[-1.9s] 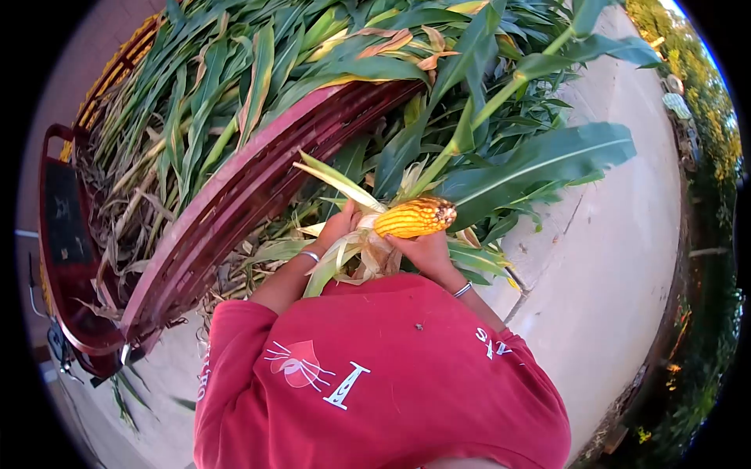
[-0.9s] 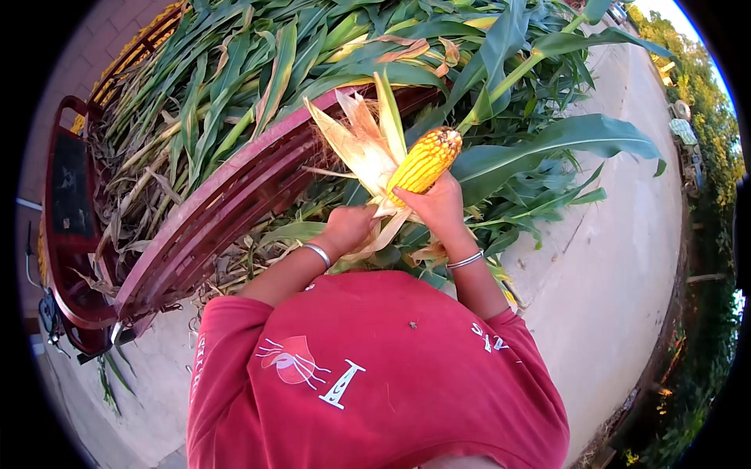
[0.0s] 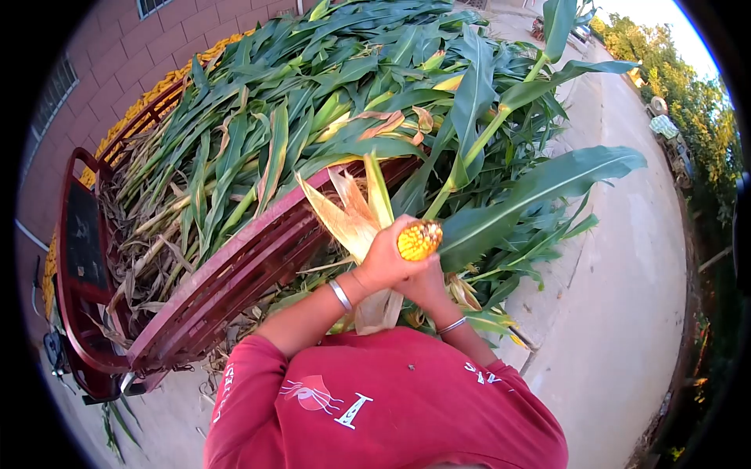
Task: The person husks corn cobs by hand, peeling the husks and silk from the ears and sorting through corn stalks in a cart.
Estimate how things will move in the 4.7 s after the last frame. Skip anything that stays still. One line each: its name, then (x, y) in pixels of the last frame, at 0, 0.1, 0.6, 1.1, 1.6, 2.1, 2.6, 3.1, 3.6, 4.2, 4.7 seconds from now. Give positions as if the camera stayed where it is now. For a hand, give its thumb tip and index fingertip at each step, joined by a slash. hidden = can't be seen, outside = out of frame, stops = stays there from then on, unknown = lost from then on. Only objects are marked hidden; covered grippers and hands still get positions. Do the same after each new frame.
yellow corn cob: (417, 243) (422, 256) (426, 270) (409, 241) (429, 251) (463, 256) (454, 266) (422, 253) (400, 240) (437, 241) (432, 260)
leafy corn stalk: (458, 176) (451, 184) (456, 198) (454, 231) (463, 208) hidden hidden hidden hidden hidden hidden
pale corn husk: (358, 223) (361, 230) (359, 236) (369, 274) (385, 245) (443, 212) (462, 239) (386, 146) (361, 137) (417, 183) (419, 209)
left hand: (437, 261)/(426, 227) (440, 273)/(429, 241) (446, 283)/(437, 250) (427, 190)/(427, 211) (458, 235)/(452, 229) (494, 285)/(495, 259) (434, 239)/(432, 187) (401, 160)/(403, 178) (364, 114)/(370, 128) (407, 196)/(411, 156) (393, 222)/(415, 165)
right hand: (391, 275)/(401, 250) (391, 280)/(401, 254) (385, 283)/(400, 258) (388, 291)/(409, 280) (406, 296)/(420, 275) (479, 252)/(486, 237) (466, 242)/(450, 237) (422, 281)/(422, 241) (403, 243)/(386, 238) (450, 236)/(420, 235) (441, 232)/(410, 230)

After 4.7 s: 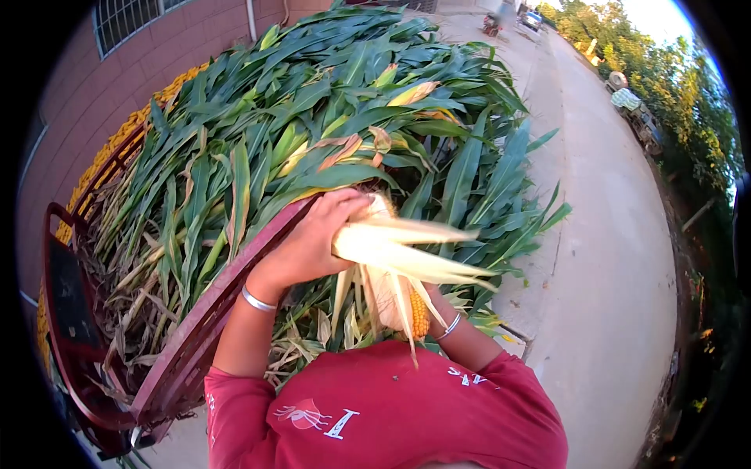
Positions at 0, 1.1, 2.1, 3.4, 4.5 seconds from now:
yellow corn cob: (405, 287) (407, 301) (377, 275) (364, 280) (336, 267)
pale corn husk: (381, 244) (361, 258) (298, 183) (326, 173) (266, 142)
left hand: (358, 260)/(371, 201) (349, 243)/(356, 231) (282, 141)/(289, 177) (330, 195)/(336, 195) (279, 151)/(286, 181)
right hand: (409, 258)/(378, 260) (410, 277)/(376, 283) (385, 281)/(345, 275) (377, 307)/(359, 283) (338, 289)/(324, 277)

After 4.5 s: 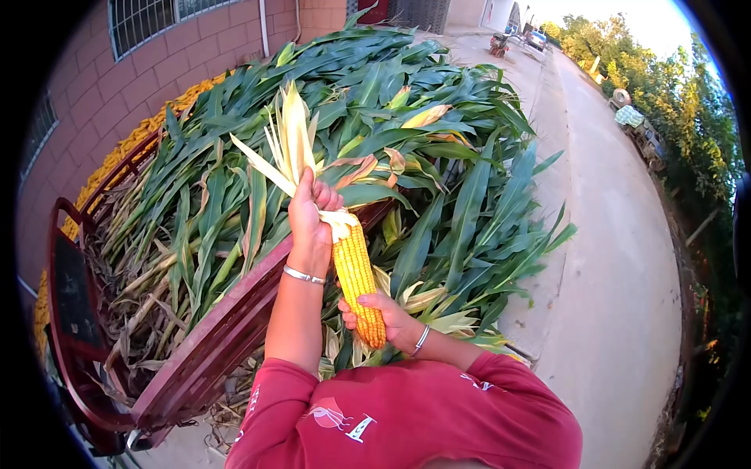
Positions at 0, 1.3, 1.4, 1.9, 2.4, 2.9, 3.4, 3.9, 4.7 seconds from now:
yellow corn cob: (358, 281) (323, 267) (331, 266) (355, 298) (319, 288) (311, 276) (316, 279) (413, 279) (379, 285)
pale corn husk: (296, 158) (227, 172) (229, 175) (265, 240) (219, 202) (210, 217) (213, 212) (339, 288) hidden
left hand: (307, 168)/(313, 197) (251, 180)/(260, 205) (263, 187)/(268, 202) (285, 271)/(297, 267) (235, 205)/(246, 228) (221, 217)/(238, 228) (225, 208)/(239, 231) (345, 307)/(335, 292) (361, 262)/(362, 271)
right hand: (359, 302)/(345, 292) (329, 312)/(334, 272) (339, 308)/(350, 269) (386, 333)/(366, 308) (336, 321)/(318, 306) (330, 311)/(329, 274) (327, 318)/(321, 305) (404, 294)/(409, 291) (458, 324)/(456, 328)

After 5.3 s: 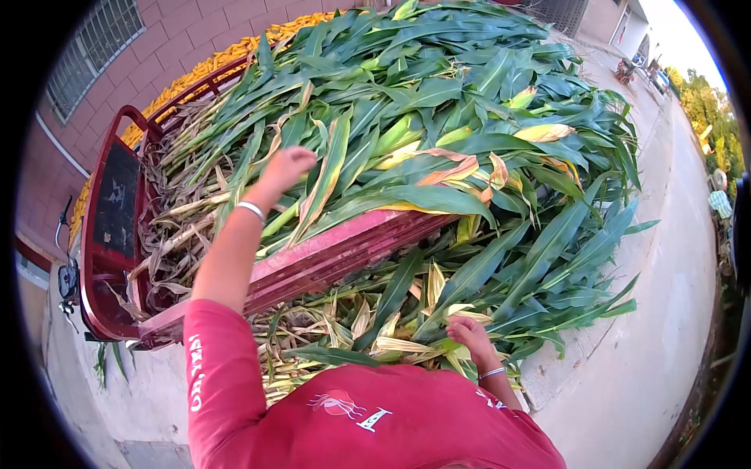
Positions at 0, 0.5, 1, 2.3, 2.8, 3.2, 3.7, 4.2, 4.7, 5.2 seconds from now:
leafy corn stalk: hidden (415, 158) (415, 158) (415, 158) (415, 158) (416, 158) (439, 112) (494, 274) (496, 279) (480, 289)
yellow corn cob: (520, 101) (520, 101) (520, 101) (520, 101) (520, 101) (520, 101) (545, 76) (577, 194) (585, 159) (533, 168)
left hand: (315, 160)/(316, 157) (369, 169)/(364, 160) (369, 155)/(367, 147) (440, 178)/(434, 167) (433, 186)/(427, 178) (386, 188)/(376, 181) (406, 137)/(399, 122) (434, 328)/(432, 307) (389, 374)/(381, 361) (631, 301)/(655, 247)
right hand: (456, 324)/(452, 321) (487, 353)/(484, 353) (489, 375)/(486, 375) (488, 342)/(485, 343) (478, 242)/(477, 235) (460, 284)/(458, 277) (513, 321)/(512, 319) (569, 234)/(552, 227) (485, 295)/(486, 286) (395, 351)/(399, 347)

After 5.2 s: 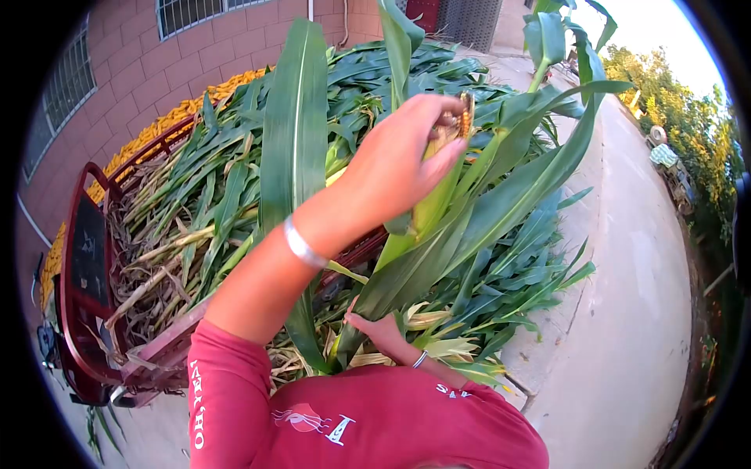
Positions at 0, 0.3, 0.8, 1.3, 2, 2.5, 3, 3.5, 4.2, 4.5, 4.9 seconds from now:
leafy corn stalk: (411, 252) (400, 244) (392, 237) (406, 242) (388, 265) (367, 280) (353, 264) (350, 273) (355, 276) (360, 261) (366, 262)
yellow corn cob: (444, 164) (426, 163) (417, 172) (425, 186) (439, 180) (420, 180) (396, 162) (403, 155) (398, 177) (392, 179) (390, 182)
left hand: (459, 152)/(456, 118) (450, 103)/(451, 120) (420, 120)/(433, 131) (424, 129)/(437, 135) (346, 211)/(358, 225) (275, 335)/(289, 338) (247, 333)/(266, 333) (312, 294)/(317, 274) (294, 367)/(293, 363) (289, 369)/(294, 369) (277, 377)/(289, 376)
right hand: (352, 315)/(355, 312) (337, 322)/(341, 314) (396, 346)/(393, 331) (450, 138)/(438, 123) (440, 138)/(431, 142) (393, 123)/(386, 126) (332, 170)/(369, 126) (328, 174)/(370, 136) (398, 150)/(369, 111) (435, 98)/(378, 115) (437, 104)/(409, 110)

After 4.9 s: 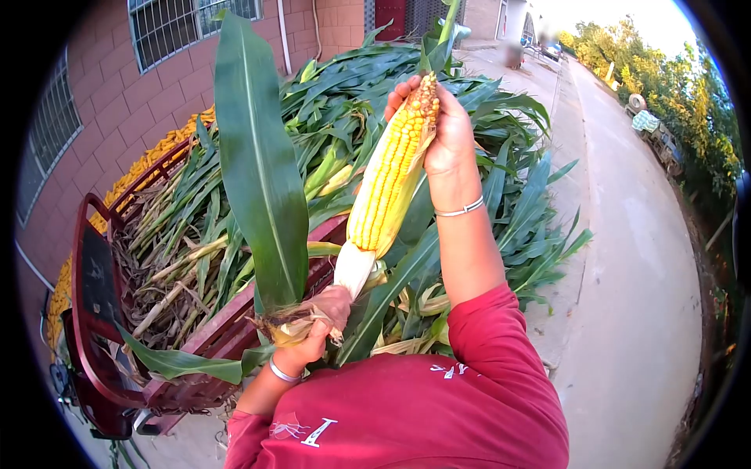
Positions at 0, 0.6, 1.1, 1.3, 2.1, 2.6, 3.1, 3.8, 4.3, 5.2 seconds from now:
leafy corn stalk: (387, 229) (399, 243) (403, 243) (384, 242) (362, 196) (387, 190) (401, 195) (400, 211) (413, 192) (423, 204)
yellow corn cob: (393, 168) (418, 173) (417, 176) (395, 163) (404, 168) (423, 174) (436, 181) (449, 193) (439, 179) (401, 192)
left hand: (331, 321)/(337, 330) (295, 273)/(312, 310) (288, 224)/(300, 267) (292, 242)/(304, 284) (372, 314)/(363, 311) (406, 184)/(402, 140) (350, 185)/(357, 201) (385, 240)/(387, 258) (419, 198)/(401, 166) (405, 135)/(401, 147)
right hand: (436, 80)/(417, 85) (484, 146)/(474, 162) (407, 304)/(398, 309) (410, 293)/(400, 290) (359, 236)/(361, 216) (378, 234)/(381, 212) (390, 237)/(396, 218) (404, 251)/(397, 235) (397, 233)/(396, 224) (398, 232)/(404, 226)

